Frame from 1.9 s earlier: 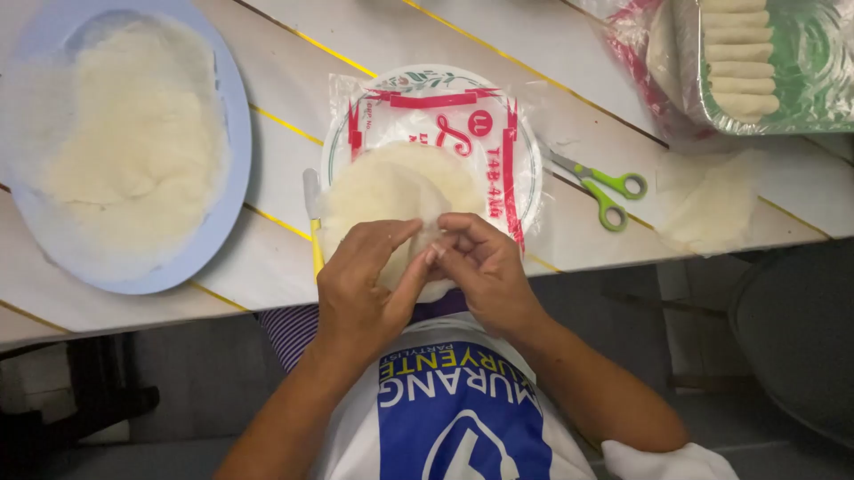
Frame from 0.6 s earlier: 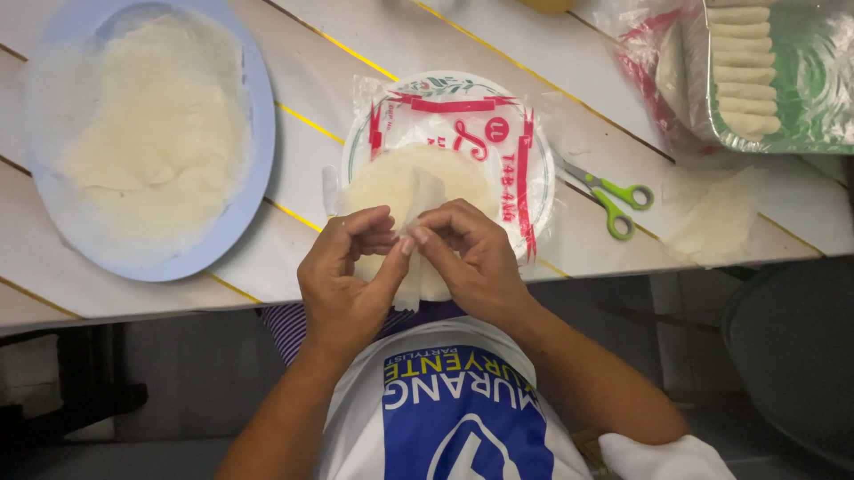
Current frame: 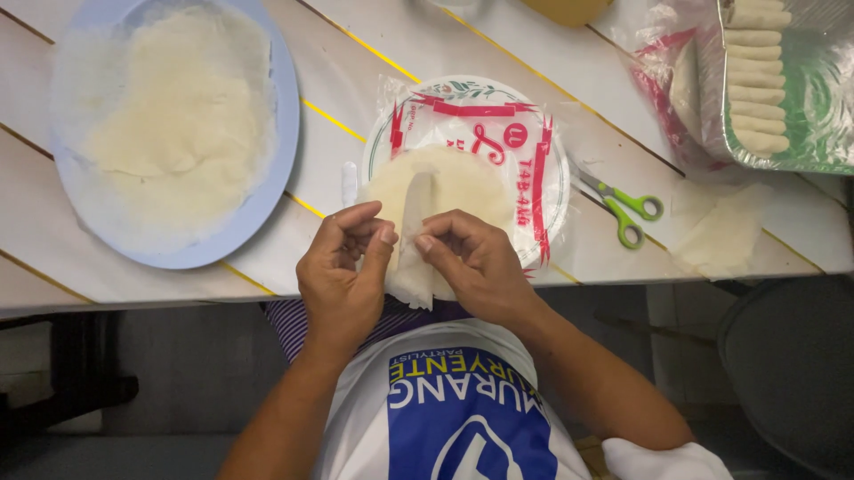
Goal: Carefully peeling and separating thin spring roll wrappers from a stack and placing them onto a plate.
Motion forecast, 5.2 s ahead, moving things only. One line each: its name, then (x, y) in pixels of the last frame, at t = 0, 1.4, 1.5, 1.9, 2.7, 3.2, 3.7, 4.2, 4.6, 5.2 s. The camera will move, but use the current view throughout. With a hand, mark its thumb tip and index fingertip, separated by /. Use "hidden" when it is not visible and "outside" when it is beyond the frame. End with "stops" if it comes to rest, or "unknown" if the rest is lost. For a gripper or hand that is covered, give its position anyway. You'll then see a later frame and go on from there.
left hand: (384, 230)/(377, 207) (392, 233)/(386, 206) (393, 231)/(384, 205) (400, 235)/(383, 202) (384, 230)/(373, 198) (395, 232)/(381, 199) (394, 228)/(383, 195) (408, 243)/(386, 202) (396, 240)/(381, 207) (399, 237)/(386, 207)

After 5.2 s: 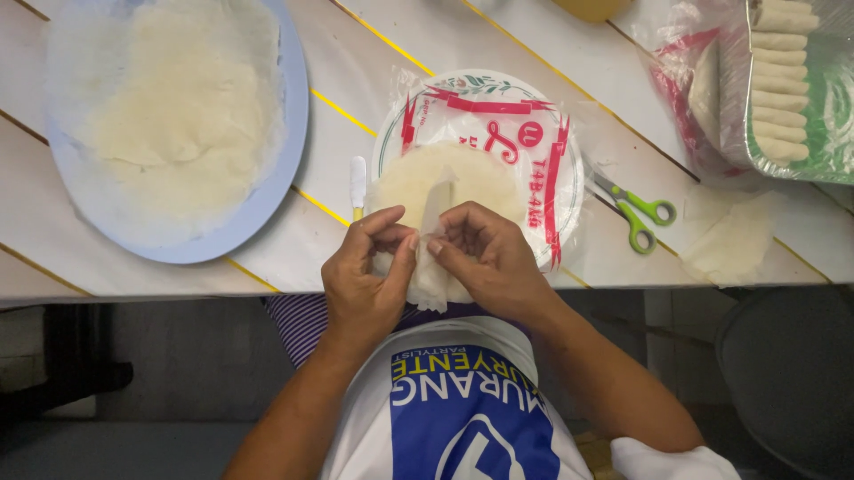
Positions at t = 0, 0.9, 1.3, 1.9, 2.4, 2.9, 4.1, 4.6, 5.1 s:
thin translucent spring roll wrapper: (428, 244) (434, 218) (438, 241) (437, 237) (436, 233) (434, 230) stops
left hand: (413, 239)/(400, 207) (482, 336)/(480, 309) (459, 293)/(442, 276) (429, 274)/(422, 264) (452, 281)/(433, 253) (450, 280)/(436, 259) (440, 263)/(426, 241) (431, 264)/(422, 241) (446, 269)/(432, 234)
right hand: (432, 245)/(433, 236) (483, 229)/(494, 224) (481, 259)/(486, 240) (476, 268)/(484, 249) (462, 277)/(467, 257) (465, 294)/(478, 264) (459, 253)/(450, 253) (447, 273)/(452, 247) (448, 262)/(446, 250)

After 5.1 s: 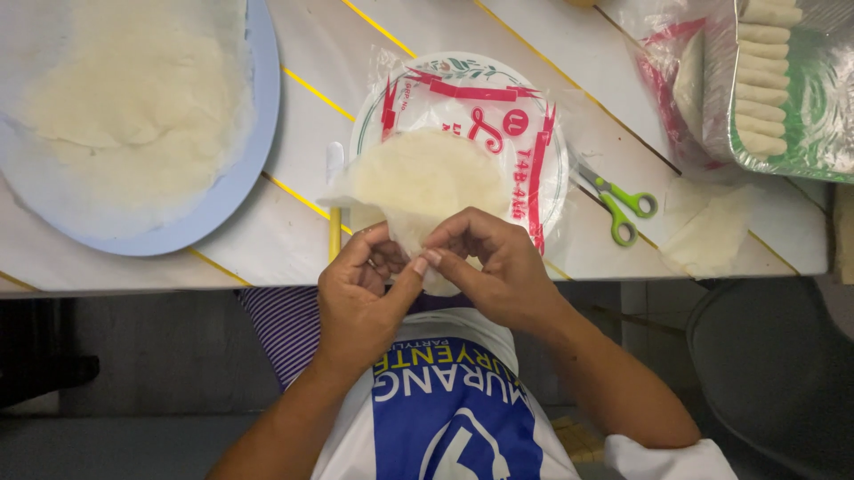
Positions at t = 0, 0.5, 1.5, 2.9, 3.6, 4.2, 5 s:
left hand: (426, 262)/(412, 226) (410, 257)/(397, 228) (409, 261)/(395, 232) (415, 267)/(401, 238) (412, 267)/(397, 235) (415, 266)/(397, 235) (417, 279)/(396, 253)
right hand: (428, 256)/(426, 243) (426, 252)/(424, 232) (431, 272)/(439, 237) (431, 263)/(435, 244) (439, 253)/(437, 245) (446, 268)/(444, 246) (448, 274)/(448, 267)

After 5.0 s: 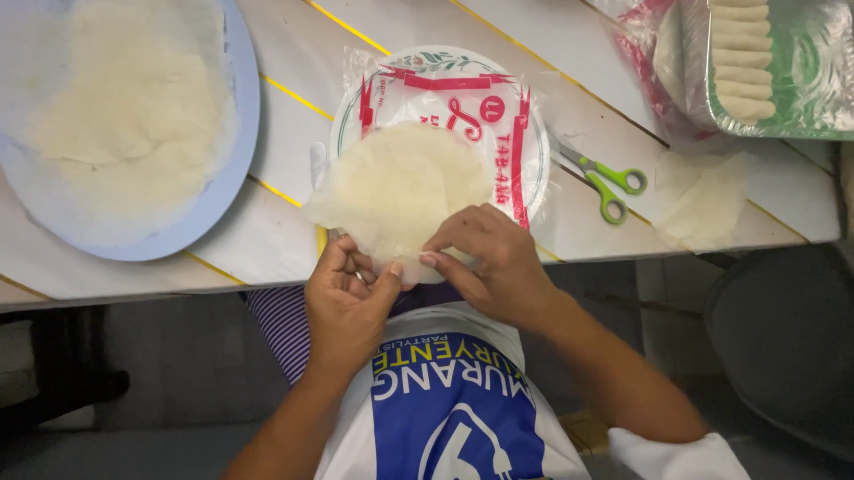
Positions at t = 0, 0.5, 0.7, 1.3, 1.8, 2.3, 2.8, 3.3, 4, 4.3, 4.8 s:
thin translucent spring roll wrapper: (390, 213) (399, 219) (406, 221) (449, 236) (439, 221) (433, 222) (444, 214) (443, 214) (433, 210) (429, 196) (405, 208)
left hand: (400, 266)/(378, 242) (400, 289)/(377, 262) (415, 264)/(412, 220) (439, 249)/(432, 223) (440, 228)/(433, 226) (432, 227)/(422, 221) (437, 217)/(435, 225) (427, 225)/(425, 230) (422, 200)/(425, 210) (412, 184)/(427, 206) (389, 169)/(392, 178)
right hand: (424, 256)/(423, 249) (428, 241)/(425, 243) (430, 247)/(422, 237) (463, 252)/(479, 223) (449, 237)/(453, 235) (448, 236)/(453, 240) (470, 234)/(473, 220) (463, 217)/(462, 221) (449, 234)/(459, 219) (446, 190)/(451, 192) (419, 211)/(422, 203)

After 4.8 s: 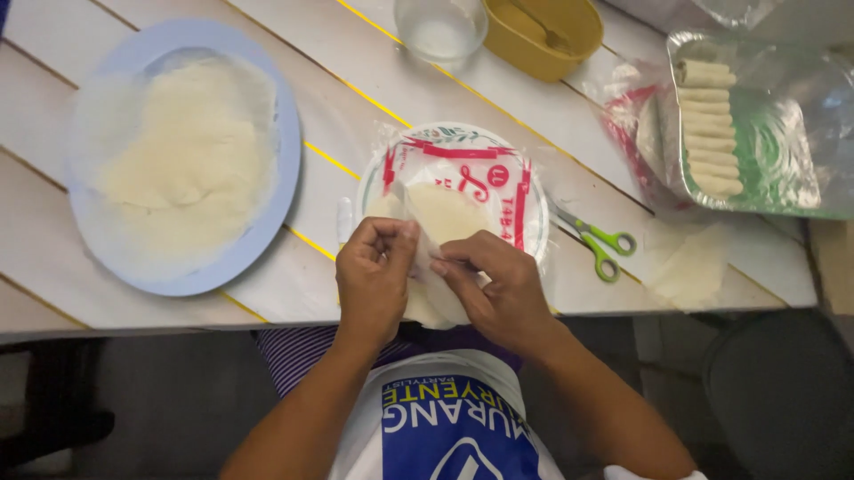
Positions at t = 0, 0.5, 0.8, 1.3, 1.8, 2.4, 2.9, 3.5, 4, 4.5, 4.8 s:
thin translucent spring roll wrapper: (422, 259) (398, 263) (388, 274) (406, 274) (412, 271) (419, 277) (441, 275) (444, 271) (452, 259) (462, 252) (463, 243)
left hand: (409, 224)/(411, 232) (383, 255)/(378, 247) (363, 254)/(370, 254) (387, 240)/(397, 255) (379, 244)/(390, 260) (400, 236)/(401, 240) (425, 227)/(422, 239) (418, 228)/(421, 241) (425, 209)/(431, 233) (463, 194)/(457, 215) (459, 183)/(453, 202)
right hand: (435, 263)/(437, 255) (404, 281)/(401, 276) (391, 291)/(386, 288) (410, 272)/(411, 269) (432, 255)/(430, 263) (427, 284)/(430, 286) (446, 240)/(445, 249) (449, 228)/(446, 238) (472, 210)/(465, 228) (475, 193)/(470, 196) (494, 171)/(484, 193)

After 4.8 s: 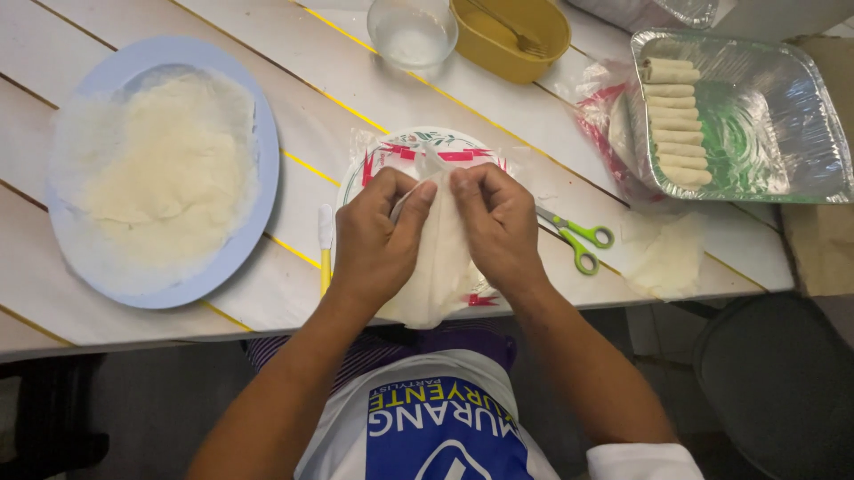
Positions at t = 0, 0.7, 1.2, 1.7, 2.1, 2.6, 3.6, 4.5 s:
thin translucent spring roll wrapper: (435, 243) (431, 248) (428, 251) (427, 250) (433, 258) (437, 252) (436, 252) (435, 260)
left hand: (427, 184)/(423, 203) (418, 204)/(417, 212) (419, 196)/(424, 208) (402, 199)/(409, 214) (421, 211)/(422, 224) (418, 213)/(421, 228) (427, 207)/(416, 204) (405, 209)/(414, 222)
right hand: (462, 172)/(454, 194) (450, 192)/(444, 213) (437, 204)/(434, 220) (451, 201)/(444, 211) (447, 211)/(440, 221) (451, 213)/(447, 214) (441, 212)/(432, 223) (455, 208)/(448, 222)

